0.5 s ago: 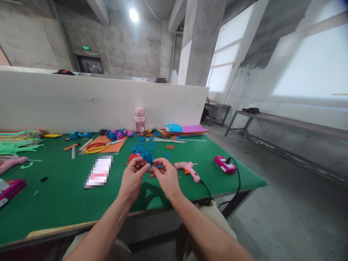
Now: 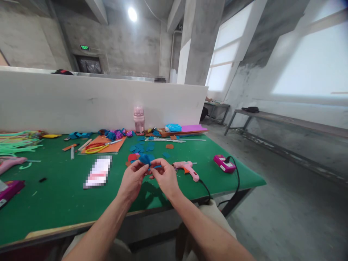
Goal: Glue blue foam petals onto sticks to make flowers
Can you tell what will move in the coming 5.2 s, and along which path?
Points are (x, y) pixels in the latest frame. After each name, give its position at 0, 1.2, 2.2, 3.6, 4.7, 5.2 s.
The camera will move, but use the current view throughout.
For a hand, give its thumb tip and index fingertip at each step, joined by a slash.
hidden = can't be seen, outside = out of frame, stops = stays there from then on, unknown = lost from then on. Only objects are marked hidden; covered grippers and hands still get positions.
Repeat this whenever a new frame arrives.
pink hot glue gun: (187, 167) (187, 167) (193, 150) (171, 160) stops
right hand: (150, 168)/(151, 164) (186, 152)/(186, 154) (193, 156)/(194, 157) (172, 169)/(168, 168) (171, 170)/(167, 164) (171, 171)/(166, 162)

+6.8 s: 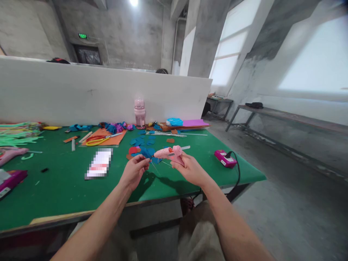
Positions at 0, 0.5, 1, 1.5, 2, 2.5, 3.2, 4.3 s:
pink hot glue gun: (172, 153) (172, 153) (181, 149) (189, 153) (189, 156) (191, 158) stops
right hand: (172, 163)/(168, 156) (172, 163)/(169, 160) (180, 156)/(178, 157) (185, 151)/(188, 161) (187, 154)/(194, 163) (160, 157)/(156, 157) (156, 159)/(154, 159) (157, 161)/(152, 159)

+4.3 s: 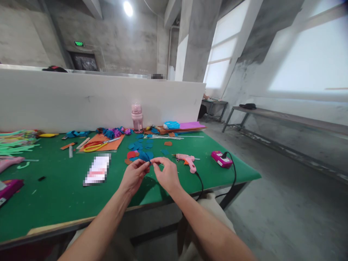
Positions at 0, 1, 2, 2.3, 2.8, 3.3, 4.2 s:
right hand: (156, 164)/(151, 162) (154, 163)/(156, 163) (154, 163)/(156, 162) (153, 165)/(153, 164) (150, 168)/(148, 173) (147, 168)/(145, 173) (152, 162)/(152, 156)

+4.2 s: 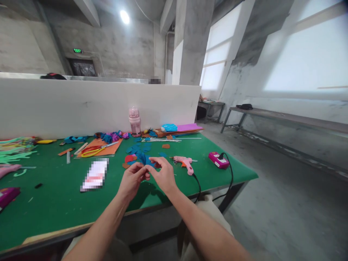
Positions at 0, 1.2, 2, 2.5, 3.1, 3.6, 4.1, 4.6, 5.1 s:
blue foam flower on a stick: (143, 158) (141, 160) (150, 165) (152, 166) (152, 164) (153, 165) (155, 169) stops
left hand: (148, 168)/(144, 169) (146, 167)/(143, 169) (149, 172)/(149, 170) (151, 172)/(152, 172) (151, 172)/(151, 173) (151, 171)/(151, 173) (153, 176)/(154, 178) stops
right hand: (148, 166)/(149, 159) (150, 166)/(146, 165) (148, 173)/(150, 159) (150, 171)/(151, 167) (151, 168)/(151, 163) (164, 156)/(163, 160) (158, 166)/(158, 166) (161, 166)/(160, 167) (161, 162)/(161, 165)

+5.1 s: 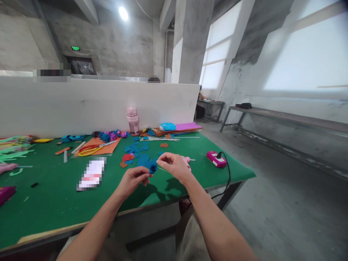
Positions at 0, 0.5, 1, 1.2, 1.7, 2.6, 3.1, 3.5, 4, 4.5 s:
blue foam flower on a stick: (152, 167) (145, 160) stops
left hand: (150, 175)/(150, 176) (147, 169)/(146, 170) (150, 170)/(150, 171) (150, 169)/(150, 171) (150, 170)/(151, 171) (148, 170)/(149, 173) (151, 172)/(152, 172) stops
right hand: (158, 162)/(158, 164) (144, 170)/(146, 165) (146, 166)/(148, 164) (150, 163)/(148, 165) (146, 167)/(147, 168) (151, 162)/(148, 168) (147, 167)/(147, 171) (147, 168)/(151, 172) (151, 164)/(148, 170) (150, 164)/(147, 170)

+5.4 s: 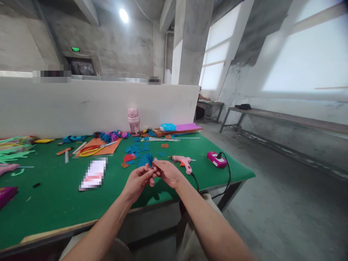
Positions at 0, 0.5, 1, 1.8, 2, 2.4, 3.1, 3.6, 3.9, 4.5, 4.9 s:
blue foam flower on a stick: (147, 159) (149, 162) (154, 167) (147, 160) (132, 151) (134, 150) (134, 155) (132, 157) (144, 162) (150, 164) (150, 165)
pink hot glue gun: (184, 161) (184, 161) (184, 161) (184, 161) (184, 161) (184, 161) (184, 161) (184, 161) (184, 161) (183, 162) (175, 166)
blue foam petal: hidden hidden hidden hidden (152, 165) (152, 165) (151, 165) (149, 163) (153, 177) stops
left hand: (153, 171)/(153, 174) (150, 169)/(150, 170) (148, 171)/(150, 170) (148, 168)/(148, 169) (136, 161)/(136, 162) (136, 160)/(135, 161) (141, 162)/(140, 164) (145, 163)/(144, 166) (150, 172)/(147, 175) stops
right hand: (155, 159)/(154, 169) (149, 171)/(148, 167) (150, 171)/(147, 166) (150, 168)/(149, 165) (157, 161)/(155, 159) (155, 162)/(157, 163) (155, 161)/(156, 164) (153, 160)/(156, 164) (177, 155)/(177, 158) (185, 167)/(187, 170) (183, 174)/(180, 168)

